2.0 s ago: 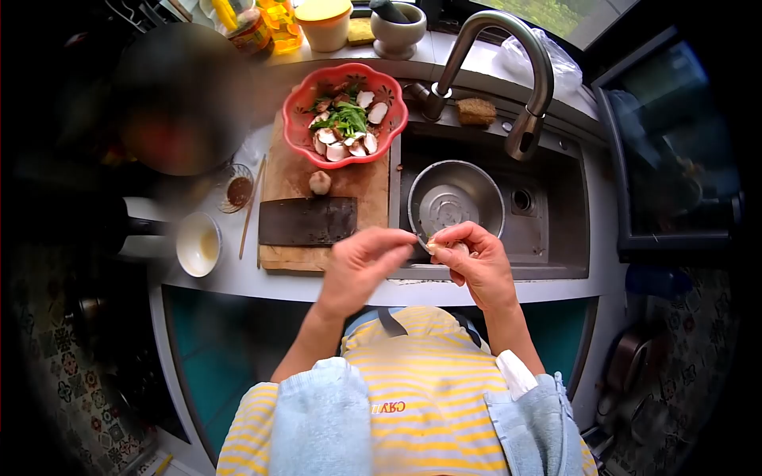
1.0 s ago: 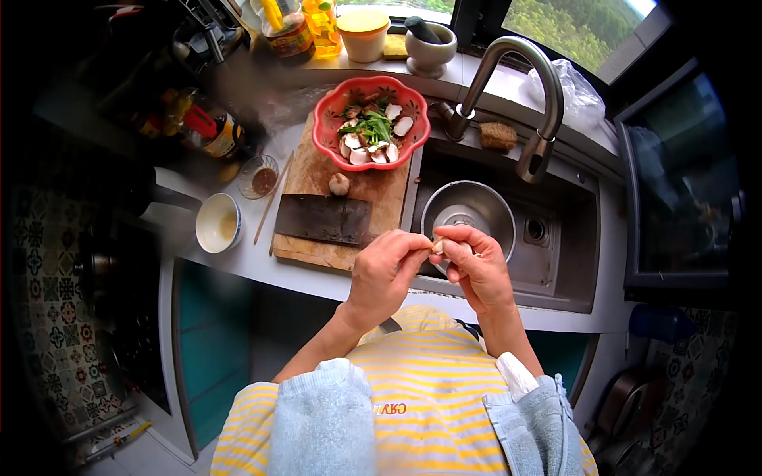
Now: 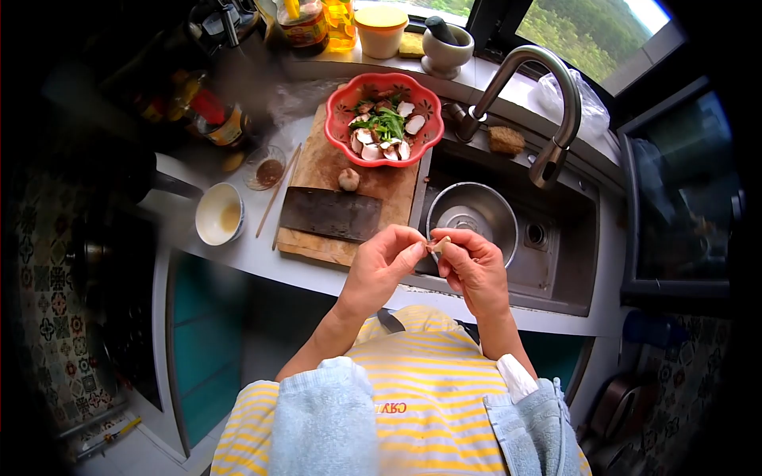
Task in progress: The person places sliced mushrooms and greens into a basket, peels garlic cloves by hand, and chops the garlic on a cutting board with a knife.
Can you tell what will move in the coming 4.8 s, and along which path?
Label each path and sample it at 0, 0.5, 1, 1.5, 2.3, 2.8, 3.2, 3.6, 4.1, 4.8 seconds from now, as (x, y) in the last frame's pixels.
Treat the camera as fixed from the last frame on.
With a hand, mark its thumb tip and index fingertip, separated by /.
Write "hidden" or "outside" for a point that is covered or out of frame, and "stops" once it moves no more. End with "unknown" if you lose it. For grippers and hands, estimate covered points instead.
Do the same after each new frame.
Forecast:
small garlic clove: (441, 244) (440, 252) (458, 264) (464, 264) (454, 257) (454, 267) (466, 258) (458, 249) (448, 245) hidden
left hand: (420, 248)/(422, 243) (431, 254)/(431, 252) (446, 266)/(447, 262) (455, 264)/(455, 259) (449, 258)/(450, 257) (449, 266)/(454, 262) (461, 261)/(465, 255) (447, 251)/(450, 242) (446, 254)/(442, 255) (373, 254)/(387, 286)
right hand: (444, 243)/(436, 236) (445, 257)/(443, 251) (467, 259)/(457, 256) (473, 259)/(468, 256) (454, 267)/(458, 258) (452, 275)/(458, 264) (468, 267)/(469, 254) (467, 258)/(465, 245) (453, 245)/(457, 244) (388, 264)/(391, 259)

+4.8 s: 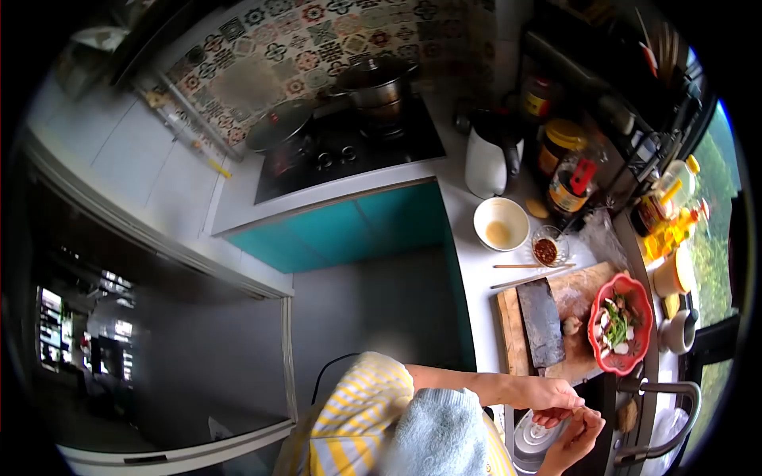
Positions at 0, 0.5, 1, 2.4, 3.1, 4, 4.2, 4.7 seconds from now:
small garlic clove: hidden hidden (590, 445) (586, 470) (584, 474) (587, 461) (586, 461) (574, 408)
left hand: (582, 400)/(559, 417) (563, 409)/(558, 399) (589, 439)/(570, 448) (581, 463)/(581, 466) (577, 466)/(575, 469) (584, 458)/(588, 455) (581, 456)/(589, 452) (556, 386)/(560, 387)
right hand: (581, 413)/(583, 412) (583, 397)/(581, 403) (581, 447)/(586, 453) (583, 475)/(584, 472) outside/(582, 472) (582, 466)/(583, 460) (583, 465)/(581, 460) (574, 412)/(573, 409)

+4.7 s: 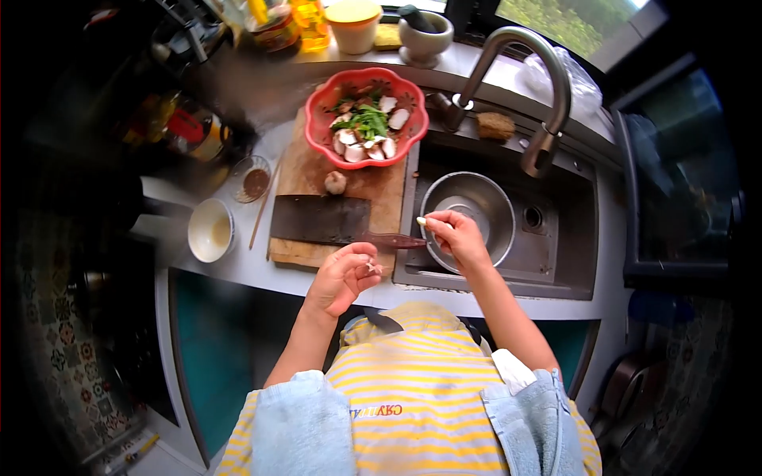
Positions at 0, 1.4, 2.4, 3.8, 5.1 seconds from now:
small garlic clove: (421, 221) (393, 194) stops
large garlic clove: hidden (511, 266) (500, 265) (519, 281) (521, 274)
left hand: (363, 257)/(371, 248) (498, 270)/(499, 256) (495, 258)/(498, 259) (511, 282)/(509, 279) (499, 271)/(496, 269)
right hand: (428, 222)/(426, 220) (519, 271)/(508, 250) (508, 262)/(505, 261) (529, 267)/(520, 274) (529, 275)/(511, 265)

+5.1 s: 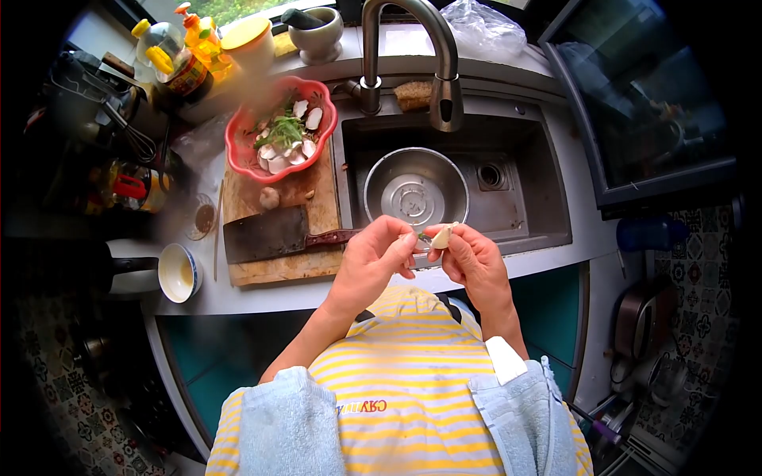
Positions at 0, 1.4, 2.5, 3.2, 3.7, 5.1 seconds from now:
left hand: (412, 241)/(413, 240) (423, 244)/(422, 233) (425, 250)/(424, 240) (414, 239)/(421, 238) (419, 253)/(421, 236) (416, 250)/(414, 238)
right hand: (451, 236)/(430, 231) (434, 251)/(429, 219) (433, 251)/(433, 210) (442, 252)/(441, 230) (435, 250)/(435, 218) (438, 247)/(432, 224)

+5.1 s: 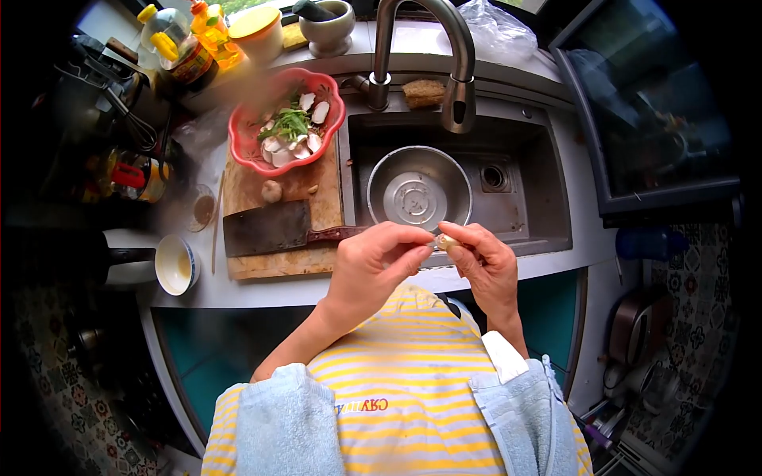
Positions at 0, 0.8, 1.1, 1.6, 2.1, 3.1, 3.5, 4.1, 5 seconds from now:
large garlic clove: (446, 242) (445, 241) (444, 241) (446, 247) (446, 265) (444, 261) (441, 264) (442, 261) (450, 250)
left hand: (427, 253)/(425, 240) (432, 252)/(436, 233) (430, 254)/(437, 236) (432, 260)/(434, 244) (427, 273)/(430, 261) (427, 268)/(430, 252) (424, 273)/(423, 262) (427, 271)/(426, 259) (432, 265)/(431, 244)
right hand: (448, 250)/(443, 227) (448, 240)/(436, 225) (449, 242)/(432, 232) (458, 245)/(442, 239) (456, 259)/(445, 260) (457, 247)/(439, 251) (456, 253)/(438, 261) (454, 253)/(440, 262) (465, 238)/(441, 248)

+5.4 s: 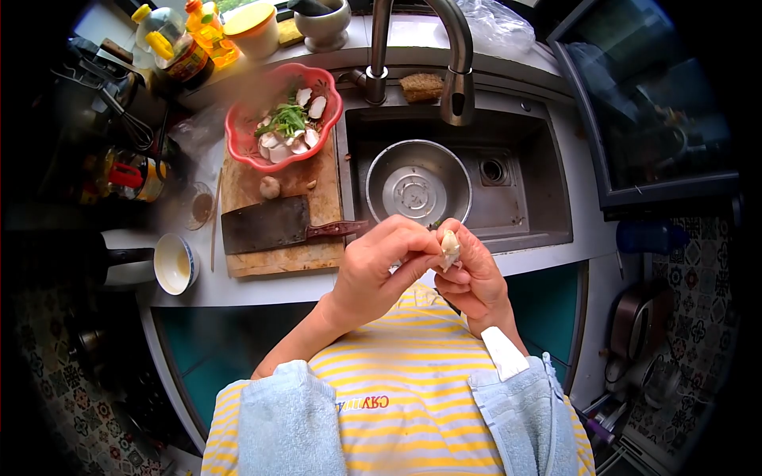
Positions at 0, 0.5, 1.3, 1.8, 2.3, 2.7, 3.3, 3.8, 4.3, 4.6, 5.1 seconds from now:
large garlic clove: (450, 245) (440, 229) (443, 244) (448, 248) (443, 252) (445, 242) (439, 225) (443, 226) (443, 237) (446, 243) (443, 250)
left hand: (433, 260)/(433, 248) (433, 254)/(431, 230) (424, 261)/(431, 244) (426, 262)/(431, 243) (424, 255)/(430, 245) (423, 259)/(425, 248) (433, 246)/(430, 220) (425, 240)/(427, 227) (421, 245)/(421, 236) (417, 242)/(426, 224) (422, 246)/(426, 240)
right hand: (463, 231)/(445, 241) (455, 224)/(439, 224) (449, 238)/(442, 231) (458, 240)/(452, 233) (449, 247)/(450, 242) (464, 235)/(459, 230) (450, 226)/(449, 211) (453, 236)/(450, 222) (443, 250)/(452, 231) (448, 257)/(456, 238) (445, 263)/(452, 244)

